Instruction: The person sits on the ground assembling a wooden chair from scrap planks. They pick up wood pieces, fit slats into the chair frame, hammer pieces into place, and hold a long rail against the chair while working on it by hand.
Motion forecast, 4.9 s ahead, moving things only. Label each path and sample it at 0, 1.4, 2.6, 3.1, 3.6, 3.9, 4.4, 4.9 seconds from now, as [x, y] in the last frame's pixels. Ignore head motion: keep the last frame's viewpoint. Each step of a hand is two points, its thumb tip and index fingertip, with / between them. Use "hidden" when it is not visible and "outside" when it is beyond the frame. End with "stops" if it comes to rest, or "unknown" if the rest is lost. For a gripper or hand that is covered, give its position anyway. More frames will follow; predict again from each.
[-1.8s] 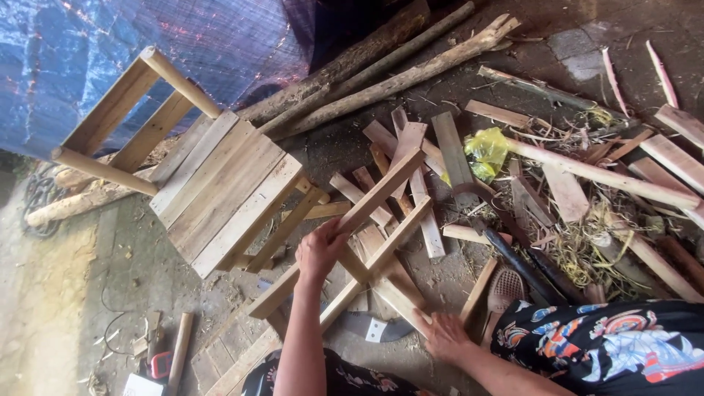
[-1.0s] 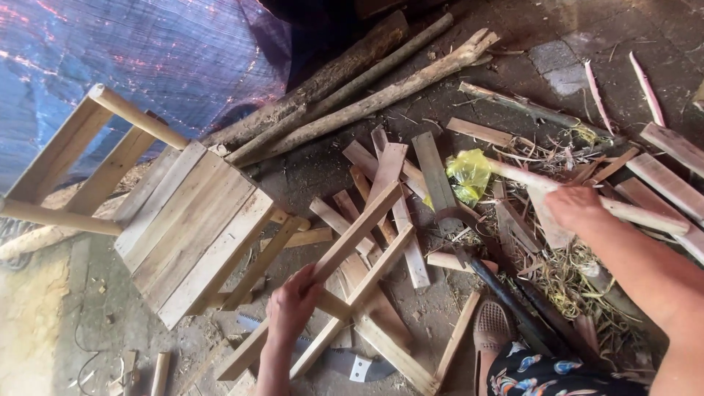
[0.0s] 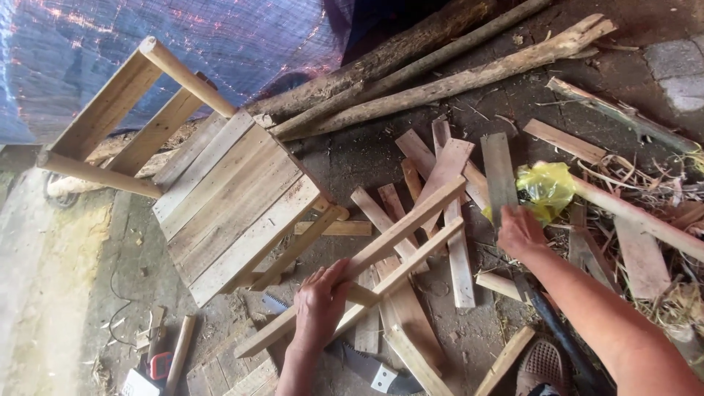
wooden chair frame with long rails: [354, 266] [371, 266] [366, 273] [361, 276] [367, 274] [366, 272] [370, 275] [364, 281]
short wooden slat: [362, 295] hidden [446, 297] [427, 291] [402, 295] [445, 289] [420, 303] [400, 284]
left hand: [345, 283]/[348, 259] [349, 279]/[355, 264] [347, 283]/[353, 266] [347, 285]/[353, 269] [357, 291]/[358, 271] [355, 291]/[356, 271] [360, 294]/[360, 272] [376, 313]/[354, 278]
right hand: [510, 227]/[506, 220] [407, 238]/[412, 223] [471, 347]/[470, 330] [438, 307]/[441, 296] [411, 294]/[415, 291] [428, 297]/[439, 298] [419, 304]/[423, 296] [415, 302]/[417, 295]

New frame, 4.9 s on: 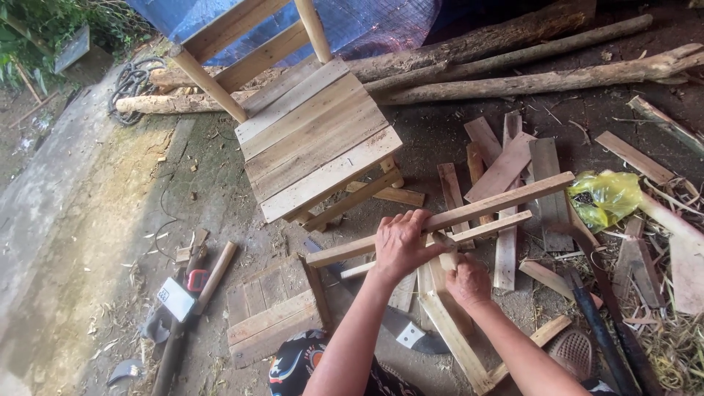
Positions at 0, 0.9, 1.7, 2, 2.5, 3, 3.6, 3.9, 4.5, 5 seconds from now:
short wooden slat: [445, 252] [447, 249] [450, 247] [450, 245] [479, 246] [461, 243] [450, 247] stops
left hand: [446, 250]/[429, 218] [451, 249]/[429, 218] [430, 236]/[426, 219] [428, 235]/[424, 219] [429, 234]/[425, 218] [428, 234]/[425, 220] [431, 241]/[430, 222] [435, 247]/[429, 215] stops
right hand: [455, 272]/[458, 267] [444, 263]/[455, 262] [451, 263]/[458, 259] [452, 261]/[458, 259] [476, 250]/[481, 254] [456, 258]/[465, 258] [446, 258]/[455, 254] [443, 254]/[452, 252] stops

